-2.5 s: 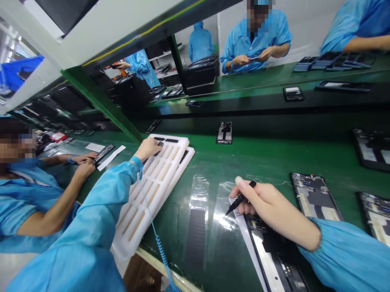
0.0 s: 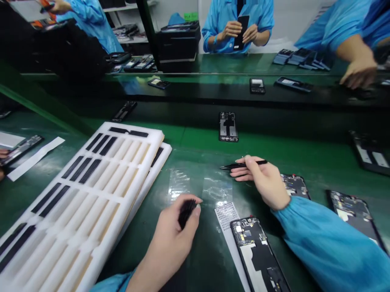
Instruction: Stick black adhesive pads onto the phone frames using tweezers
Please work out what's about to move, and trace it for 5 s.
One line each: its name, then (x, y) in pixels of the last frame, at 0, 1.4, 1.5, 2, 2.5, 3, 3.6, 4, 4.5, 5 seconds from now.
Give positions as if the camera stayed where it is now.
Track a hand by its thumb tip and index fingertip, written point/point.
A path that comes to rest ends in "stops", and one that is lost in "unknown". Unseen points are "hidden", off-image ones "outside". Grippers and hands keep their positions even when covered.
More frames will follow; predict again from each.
black tweezers: (244, 165) (252, 165) (252, 165) (268, 174) (268, 190) (272, 194) (301, 167) (266, 218) (270, 216) (276, 226)
bunch of black plastic covers: hidden (214, 190) (215, 190) (210, 188) (220, 201) (222, 200) (201, 197) hidden hidden hidden
right hand: (246, 153)/(238, 162) (253, 156)/(243, 165) (253, 155)/(243, 165) (270, 163)/(249, 173) (267, 181)/(247, 200) (273, 182)/(250, 195) (307, 160)/(280, 169) (262, 214)/(247, 216) (269, 209)/(254, 214) (274, 222)/(261, 222)

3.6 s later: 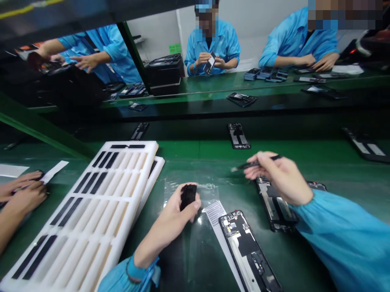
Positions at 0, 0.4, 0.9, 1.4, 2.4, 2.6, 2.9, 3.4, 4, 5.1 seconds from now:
black tweezers: (257, 163) (244, 209) (248, 208) (253, 214) (250, 206) (265, 216) (263, 232) (264, 236) (274, 219) (326, 247)
bunch of black plastic covers: (188, 197) hidden hidden hidden hidden (221, 235) (188, 235) (176, 224) hidden outside
black phone frame: (249, 253) (249, 253) (249, 253) (249, 253) (249, 253) (249, 253) (249, 253) (249, 253) (264, 289) outside
left hand: (199, 199)/(201, 189) (188, 254)/(217, 228) (192, 259)/(219, 231) (200, 249)/(225, 221) (203, 244)/(226, 220) (207, 236)/(224, 219) (195, 230)/(198, 221) (181, 218)/(187, 216) outside outside
right hand: (257, 157)/(247, 166) (239, 205)/(231, 210) (245, 201)/(237, 209) (251, 212)/(242, 214) (247, 202)/(236, 207) (260, 209)/(254, 232) (260, 226)/(256, 247) (258, 230)/(247, 234) (280, 213)/(263, 210) (304, 249)/(281, 239)

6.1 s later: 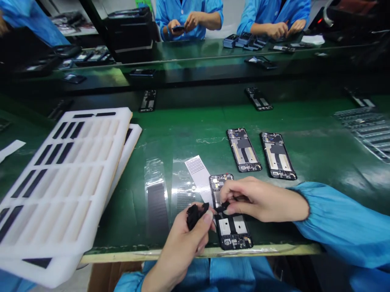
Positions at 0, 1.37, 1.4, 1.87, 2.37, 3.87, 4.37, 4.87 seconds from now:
black tweezers: (241, 197) (241, 174) (244, 173) (271, 229) (268, 230) hidden hidden hidden
bunch of black plastic covers: (196, 216) (200, 208) (199, 211) (220, 240) (223, 244) hidden hidden (214, 120)
black phone frame: (230, 213) (230, 213) (230, 213) (230, 213) (234, 209) (281, 87) (285, 86) (289, 98)
single black plastic cover: (222, 208) (235, 217) (237, 224) (242, 240) (243, 240) hidden hidden hidden
left hand: (211, 210)/(211, 215) (218, 210)/(217, 214) (220, 216)/(218, 217) (234, 234)/(233, 235) (230, 240)/(225, 253) unknown
right hand: (226, 207)/(226, 206) (224, 179)/(230, 190) (228, 178)/(233, 189) (254, 229)/(259, 237) (251, 231)/(255, 235) (280, 88)/(286, 87) (285, 90)/(286, 96) (274, 105)/(274, 110)

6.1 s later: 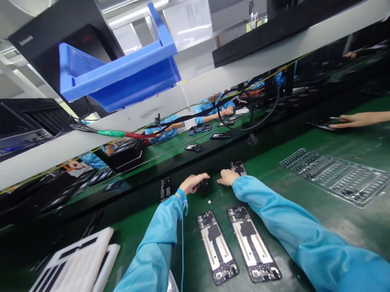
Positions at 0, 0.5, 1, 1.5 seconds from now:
black phone frame: (203, 183) (217, 188) (220, 182) (224, 183)
left hand: (206, 181)/(203, 182) (216, 187)/(211, 186) (218, 184)/(215, 186) (221, 183)/(218, 185)

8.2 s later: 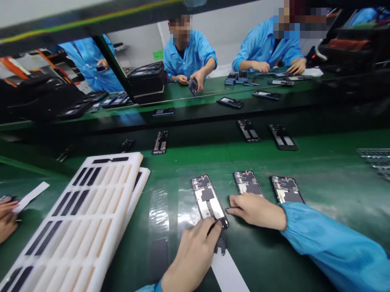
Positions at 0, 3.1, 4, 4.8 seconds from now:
black tweezers: hidden (189, 241) (171, 256) (165, 252)
black phone frame: (209, 201) (202, 244) stops
left hand: (204, 237)/(222, 223) (144, 278)/(166, 249) (124, 264)/(147, 250) (133, 257)/(154, 257)
right hand: (231, 210)/(236, 213) (191, 213)/(191, 241) (164, 246)/(166, 255) (163, 241)/(156, 250)

